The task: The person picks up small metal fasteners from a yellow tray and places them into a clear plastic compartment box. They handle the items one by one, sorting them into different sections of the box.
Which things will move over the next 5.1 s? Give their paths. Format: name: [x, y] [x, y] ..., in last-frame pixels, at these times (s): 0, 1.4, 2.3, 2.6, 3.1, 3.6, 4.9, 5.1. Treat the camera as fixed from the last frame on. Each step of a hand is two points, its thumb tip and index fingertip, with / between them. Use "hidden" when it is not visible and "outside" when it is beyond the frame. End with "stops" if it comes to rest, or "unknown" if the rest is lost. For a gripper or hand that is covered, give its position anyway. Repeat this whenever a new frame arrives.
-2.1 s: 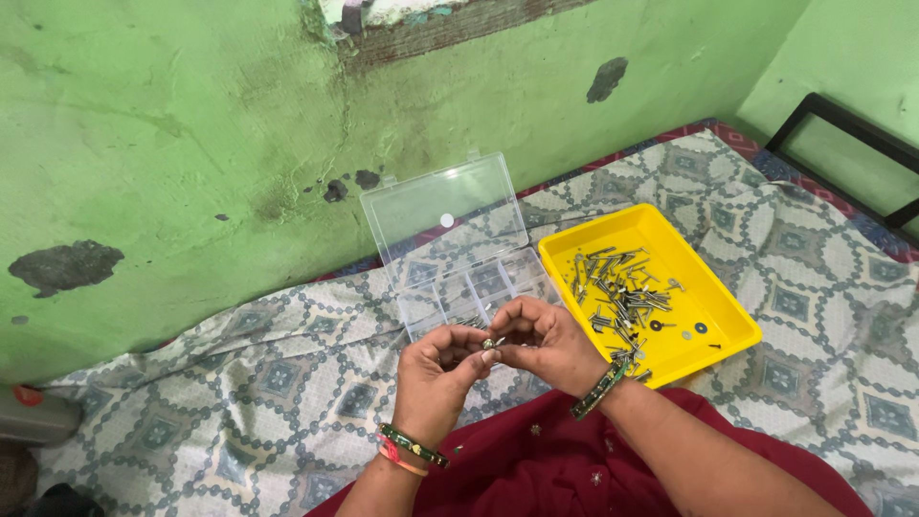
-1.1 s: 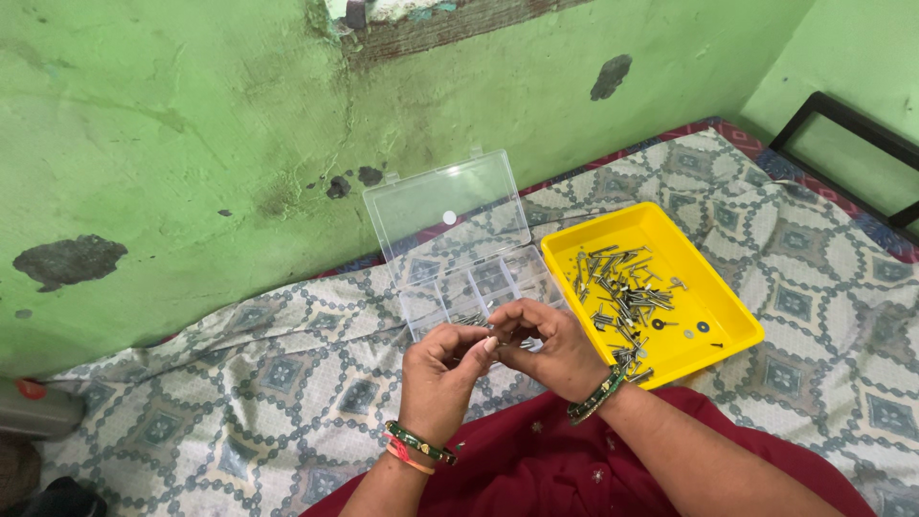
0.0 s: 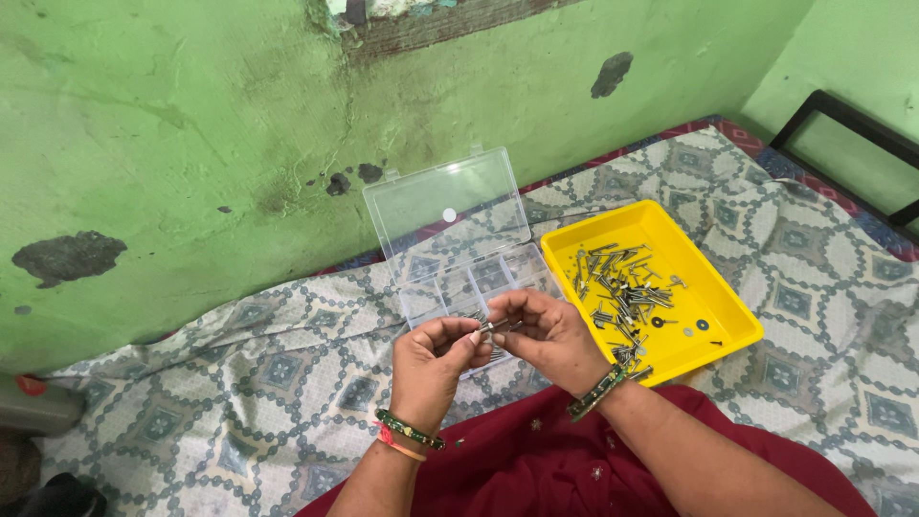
left hand: [472, 335]/[480, 326] [470, 336]/[471, 328] [446, 321]/[447, 322] [449, 321]/[450, 321] [473, 331]/[475, 332] [474, 332]/[476, 333] [471, 330]/[475, 329] [469, 323]/[474, 324]
right hand: [502, 337]/[495, 309] [494, 344]/[484, 332] [467, 347]/[460, 336] [565, 292]/[560, 282] [635, 318]/[630, 305] [618, 334]/[618, 332] [618, 355]/[609, 341] [626, 357]/[621, 355]

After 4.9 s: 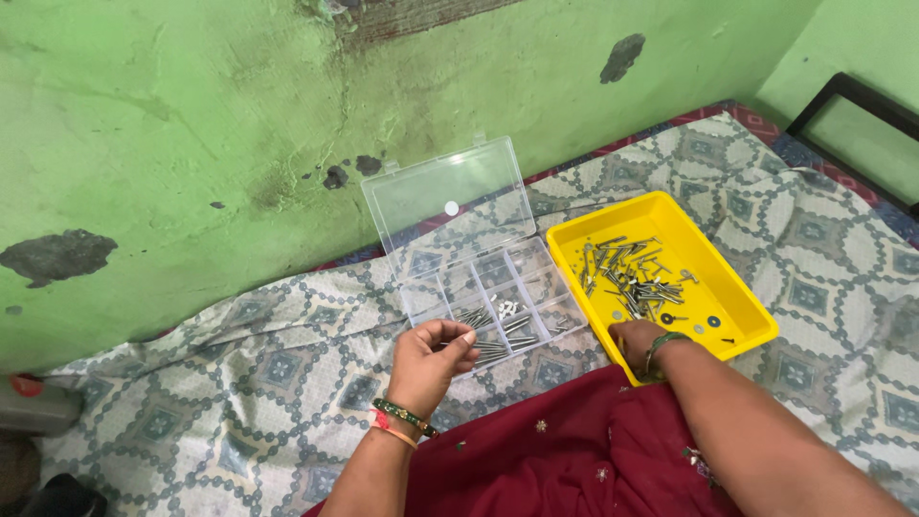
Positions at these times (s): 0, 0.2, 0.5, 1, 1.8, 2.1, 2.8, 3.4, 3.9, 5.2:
small silver bolt: hidden hidden hidden [520, 325] [495, 344] [489, 335] stops
right hand: [623, 357]/[614, 343] [630, 359]/[625, 357] [644, 336]/[643, 330] [522, 332]/[514, 324] [499, 346]/[492, 333] [499, 337]/[489, 327] [498, 342]/[492, 323] [501, 337]/[499, 314] stops

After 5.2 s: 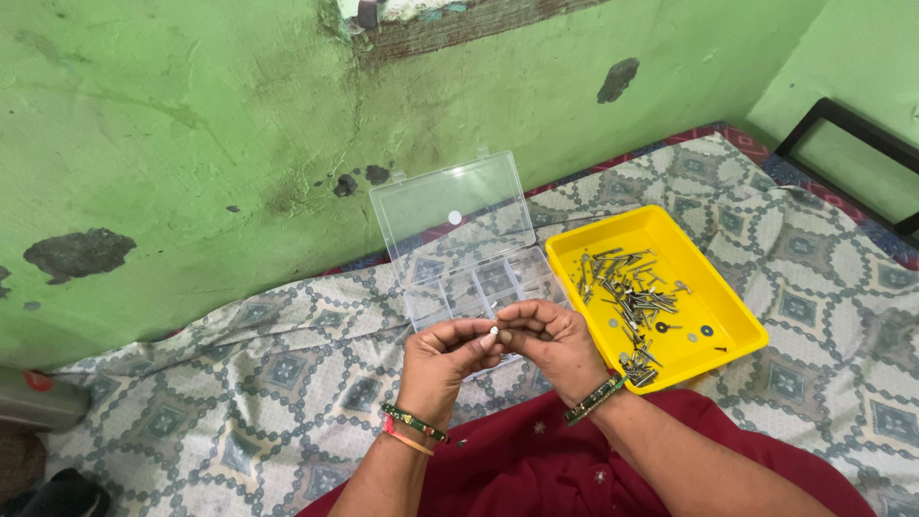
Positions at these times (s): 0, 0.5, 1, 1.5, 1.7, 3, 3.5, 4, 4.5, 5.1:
left hand: [487, 337]/[491, 327] [486, 336]/[491, 325] [483, 333]/[491, 324] [482, 334]/[486, 327] [482, 335]/[485, 329] [471, 325]/[477, 325] [469, 323]/[476, 323] [464, 326]/[471, 327] stops
right hand: [509, 334]/[505, 316] [510, 334]/[506, 315] [507, 335]/[506, 316] [506, 339]/[505, 317] [504, 343]/[498, 327] [643, 355]/[644, 341] [639, 377]/[631, 346] [644, 352]/[642, 344] [627, 361]/[642, 351] [636, 342]/[640, 332]

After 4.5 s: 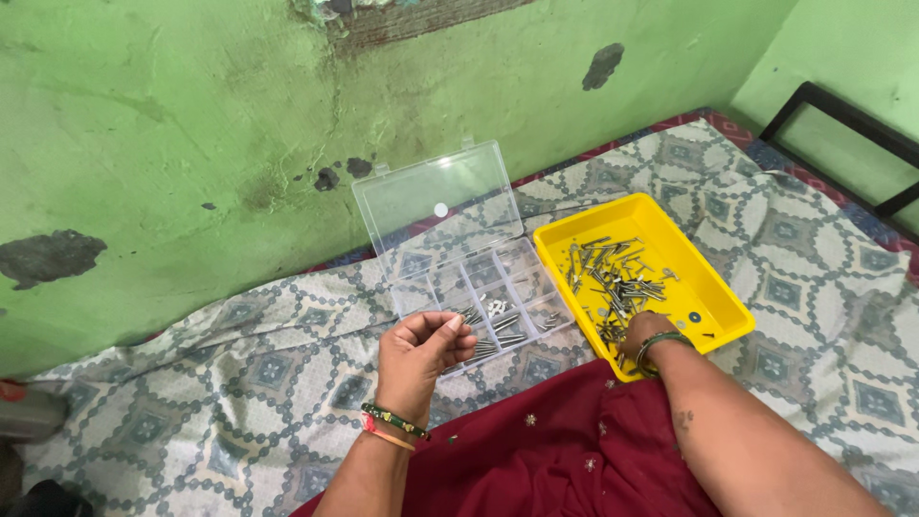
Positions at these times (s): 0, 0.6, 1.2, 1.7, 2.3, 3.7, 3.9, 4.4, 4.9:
long silver bolt: hidden hidden [537, 284] [486, 326] [489, 320] [479, 339] [478, 341] [479, 325] [481, 330]
left hand: [452, 321]/[458, 321] [449, 318]/[457, 318] [457, 325]/[463, 324] [484, 345]/[484, 333] [474, 330]/[480, 327] [457, 309]/[486, 353] [458, 311]/[486, 355] [447, 310]/[473, 335] [472, 325]/[479, 331]
right hand: [620, 351]/[634, 340] [627, 331]/[632, 321] [541, 289]/[533, 275] [490, 341]/[482, 308] [501, 319]/[499, 294] [482, 353]/[471, 338] [481, 354]/[471, 339] [486, 339]/[481, 324] [492, 338]/[487, 328]

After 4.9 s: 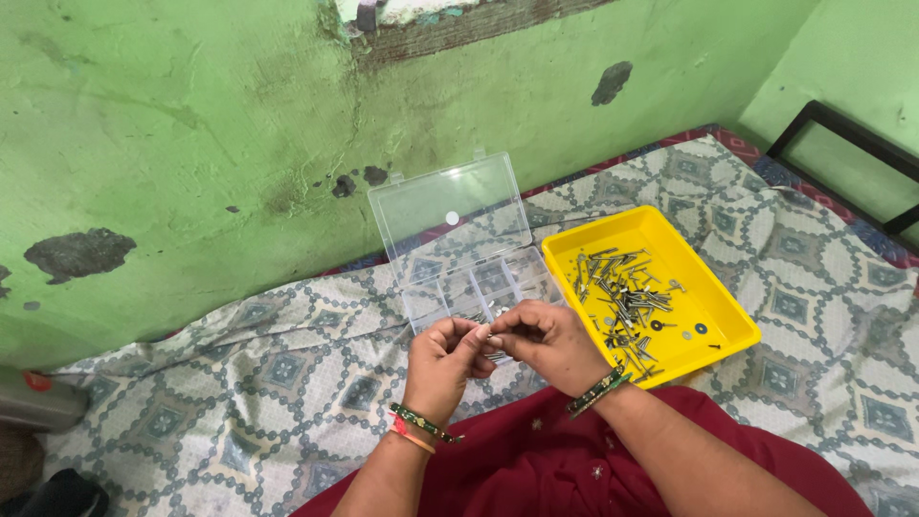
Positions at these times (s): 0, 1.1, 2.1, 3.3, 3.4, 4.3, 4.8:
long silver bolt: [488, 333] [595, 349] [536, 321] [499, 296] [498, 295] [496, 303] [509, 301]
left hand: [480, 328]/[486, 334] [573, 352]/[566, 337] [524, 312]/[523, 302] [470, 472]/[470, 462] [473, 480]/[473, 473] [497, 319]/[492, 309] [504, 306]/[503, 300]
right hand: [499, 340]/[495, 331] [634, 361]/[613, 339] [551, 331]/[540, 318] [512, 302]/[499, 291] [511, 301]/[498, 291] [508, 304]/[500, 296] [531, 304]/[523, 295]

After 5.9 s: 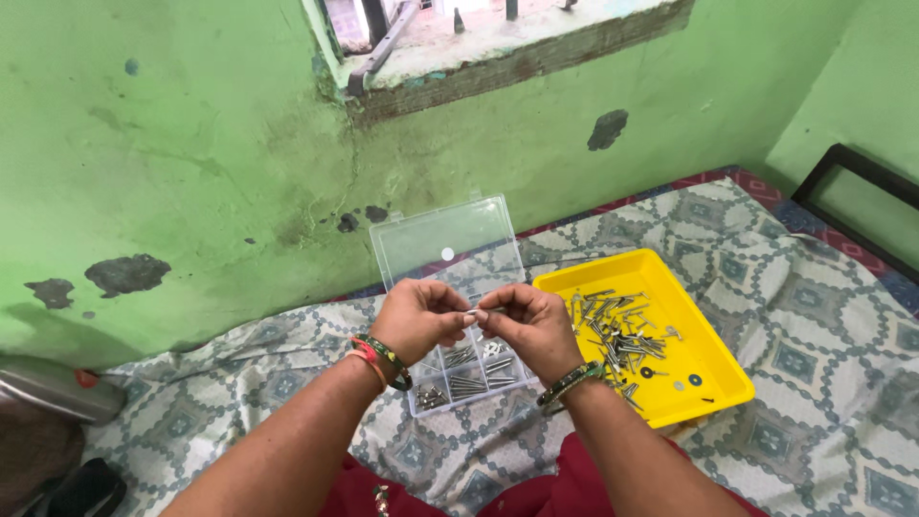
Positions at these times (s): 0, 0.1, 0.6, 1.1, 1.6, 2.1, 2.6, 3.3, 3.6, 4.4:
long silver bolt: [478, 312] [477, 313] [480, 310] [489, 324] [491, 325] [491, 326] [484, 330] [483, 324] [484, 325] [489, 331]
left hand: [472, 316]/[466, 315] [469, 315]/[465, 312] [465, 306]/[467, 306] [470, 333]/[472, 329] [475, 334]/[475, 328] [475, 335]/[476, 327] [475, 334]/[476, 327] [482, 327]/[486, 316] [484, 328]/[486, 318] [482, 335]/[486, 335]
right hand: [485, 315]/[483, 306] [485, 318]/[483, 308] [495, 316]/[493, 310] [501, 326]/[500, 309] [494, 330]/[495, 304] [500, 330]/[501, 309] [504, 332]/[499, 324] [506, 331]/[503, 319] [506, 331]/[503, 320] [505, 342]/[500, 335]

